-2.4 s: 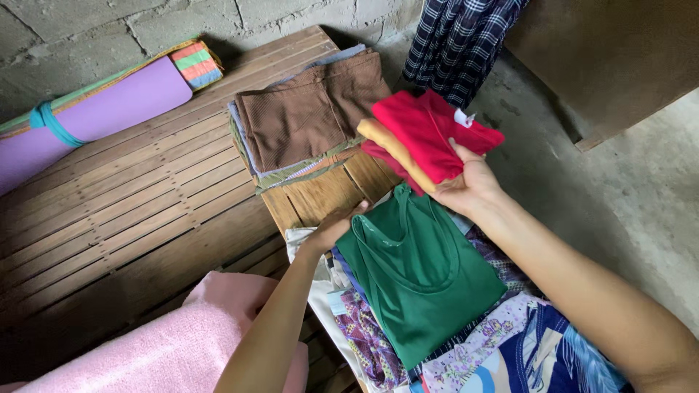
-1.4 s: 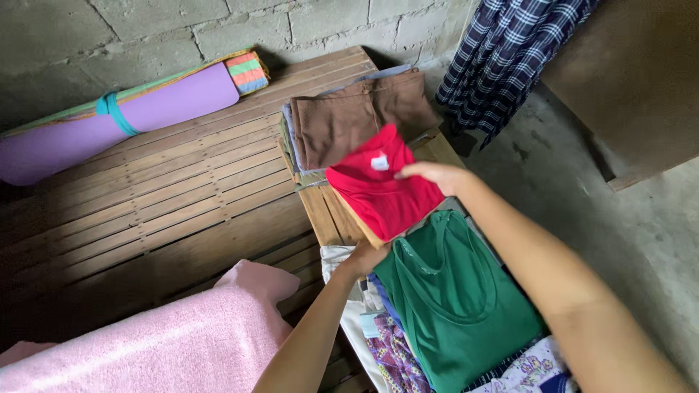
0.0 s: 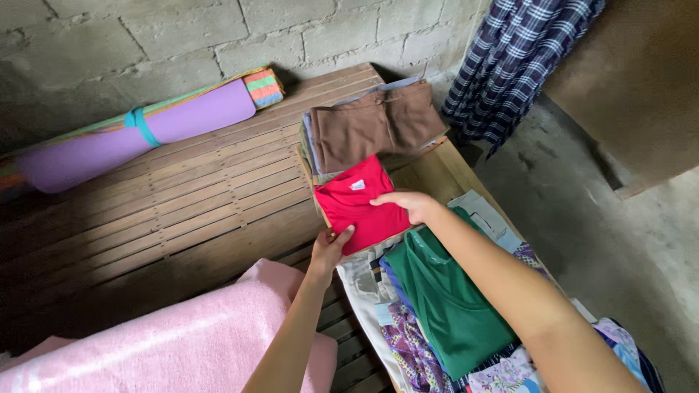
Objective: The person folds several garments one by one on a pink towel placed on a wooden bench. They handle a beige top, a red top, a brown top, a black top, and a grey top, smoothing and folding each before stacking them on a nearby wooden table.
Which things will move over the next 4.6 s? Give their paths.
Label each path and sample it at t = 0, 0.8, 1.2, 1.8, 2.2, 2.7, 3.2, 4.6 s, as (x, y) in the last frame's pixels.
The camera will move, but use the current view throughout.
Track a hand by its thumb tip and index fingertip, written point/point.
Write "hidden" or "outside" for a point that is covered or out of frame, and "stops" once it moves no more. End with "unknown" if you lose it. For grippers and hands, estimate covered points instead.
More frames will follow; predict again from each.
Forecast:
stack of folded tops with red top uppermost: (362, 205) (398, 185) (400, 194) stops
left hand: (350, 228)/(335, 231) (320, 225)/(322, 215) (147, 373)/(161, 345) outside outside outside outside outside
right hand: (373, 201)/(366, 204) (388, 184)/(380, 186) (203, 335)/(191, 326) outside outside outside outside outside

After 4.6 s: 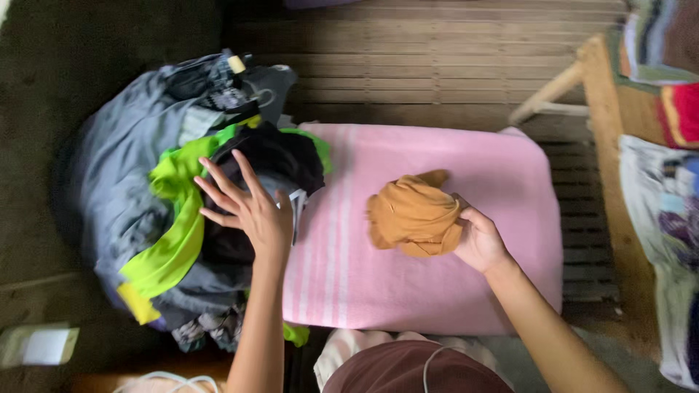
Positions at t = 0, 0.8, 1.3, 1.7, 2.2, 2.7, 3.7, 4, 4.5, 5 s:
orange-brown printed top: (415, 215) (432, 231) (453, 237) (553, 170) (520, 240) (461, 208) (456, 205) (449, 199) (450, 201) (458, 245)
left hand: (278, 200)/(241, 164) (431, 267)/(432, 238) (419, 222)/(418, 207) (473, 136)/(475, 117) (400, 158)/(389, 158) (385, 171)/(376, 155) (382, 235)/(385, 229) (391, 258)/(393, 237) (394, 250)/(385, 245) (412, 288)/(402, 304)
right hand: (460, 212)/(447, 201) (475, 257)/(484, 234) (509, 222)/(507, 220) (673, 144)/(676, 148) outside (517, 187)/(521, 171) (510, 274)/(503, 268) (526, 232)/(531, 220) (453, 259)/(457, 256) (544, 275)/(521, 271)

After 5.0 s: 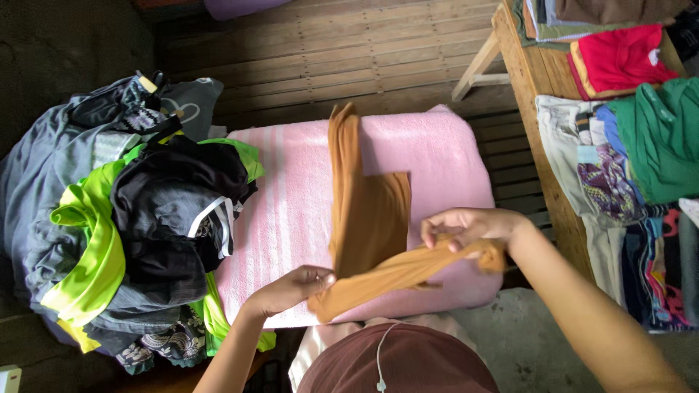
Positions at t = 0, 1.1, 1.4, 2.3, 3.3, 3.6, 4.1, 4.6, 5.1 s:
orange-brown printed top: (371, 229) (352, 214) (352, 248) (295, 262) (314, 254) (329, 251) (312, 246) (318, 237) (307, 212)
left hand: (333, 278)/(329, 295) (293, 262)/(306, 266) (291, 298)/(295, 300) (226, 320)/(216, 310) (292, 306)/(294, 295) (315, 242)/(305, 215) (254, 242)/(247, 229) (294, 214)/(272, 203) (263, 171)/(261, 169)
right hand: (448, 247)/(433, 246) (424, 257)/(422, 242) (395, 239)/(395, 231) (372, 213)/(370, 208) (390, 160)/(388, 166) (413, 161)/(408, 163) (440, 160)/(434, 161) (430, 154)/(426, 154) (412, 145)/(411, 143)

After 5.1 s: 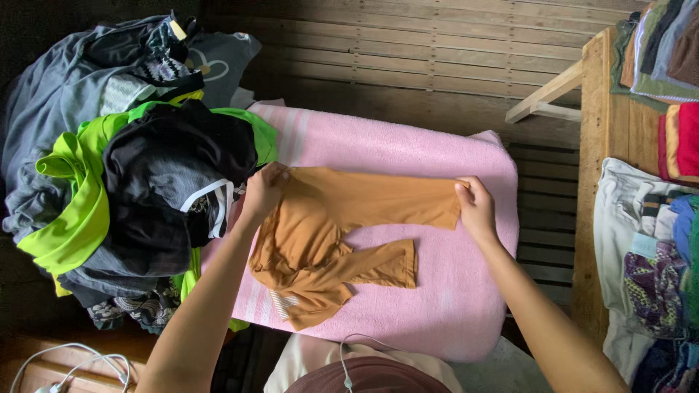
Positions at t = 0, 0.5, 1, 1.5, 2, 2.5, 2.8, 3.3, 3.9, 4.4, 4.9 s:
orange-brown printed top: (322, 231) (327, 230) (330, 245) (344, 234) (335, 204) (331, 205) (337, 205) (449, 186) (447, 270) (424, 239) (435, 190)
left hand: (285, 175)/(284, 172) (308, 194)/(300, 180) (286, 259)/(282, 258) (292, 206)/(287, 214) (295, 165)/(290, 164) (298, 181)/(289, 166) (309, 184)/(305, 174) (313, 209)/(310, 202) (309, 307)/(303, 279) (306, 209)/(304, 207) (340, 191)/(339, 186)
right hand: (458, 187)/(457, 183) (420, 207)/(426, 200) (439, 258)/(446, 257) (457, 233)/(453, 229) (453, 166)/(455, 165) (435, 175)/(456, 168) (445, 166)/(444, 162) (608, 154)/(615, 139) (698, 157)/outside (653, 211)/(662, 199) (627, 251)/(634, 240)

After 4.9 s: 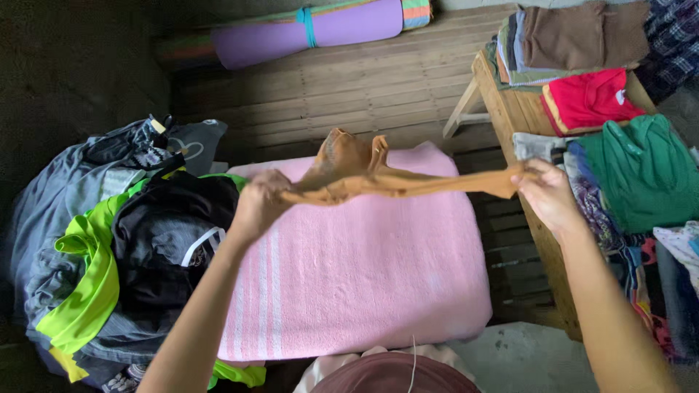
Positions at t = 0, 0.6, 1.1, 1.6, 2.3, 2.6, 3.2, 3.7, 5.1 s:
orange-brown printed top: (366, 175) (358, 220) (346, 205) (358, 224) (355, 228) (358, 226) (360, 229) (358, 206) (343, 217)
left hand: (298, 196)/(296, 191) (317, 284)/(312, 280) (317, 276)/(304, 280) (318, 287)/(311, 278) (315, 287)/(308, 277) (318, 283)/(308, 275) (320, 283)/(309, 275) (314, 281)/(305, 277) (316, 271)/(304, 273)
right hand: (514, 178)/(514, 169) (438, 189)/(438, 183) (359, 145)/(360, 139) (437, 252)/(432, 247) (427, 182)/(428, 180) (441, 239)/(435, 216) (455, 264)/(446, 258) (409, 158)/(414, 149) (362, 201)/(368, 186)

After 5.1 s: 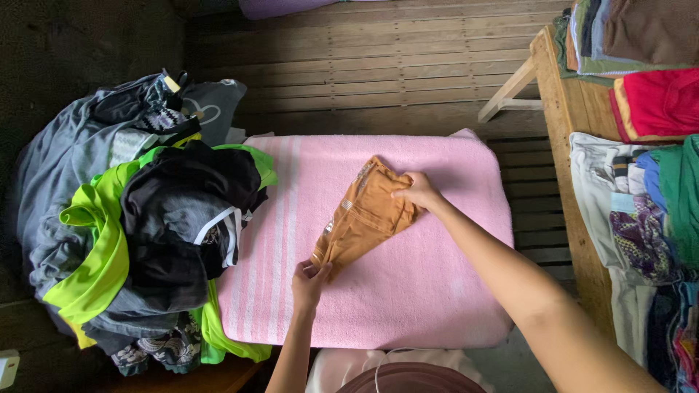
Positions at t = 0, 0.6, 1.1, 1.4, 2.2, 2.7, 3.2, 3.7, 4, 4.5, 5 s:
orange-brown printed top: (366, 215) (328, 255) (384, 218) (546, 251) outside outside outside hidden hidden hidden hidden
black and grey garment with white trim: (191, 213) (191, 213) (191, 213) (191, 213) (191, 213) (191, 213) (191, 213) (191, 213) (191, 213) (245, 195) (312, 213)
left hand: (329, 265)/(316, 264) (315, 274)/(312, 267) (358, 251)/(367, 232) (500, 230)/(517, 220) outside (641, 102)/(623, 74) (569, 134)/(558, 112) (332, 240)/(314, 219) (253, 255)/(228, 241) (251, 226)/(246, 198) (342, 249)/(319, 225)
right hand: (387, 197)/(395, 181) (343, 240)/(359, 216) (384, 242)/(386, 229) (531, 255)/(554, 220) outside outside (680, 84)/(683, 71) (406, 238)/(395, 235) (364, 266)/(355, 263) (364, 254)/(354, 250) (329, 221)/(312, 206)

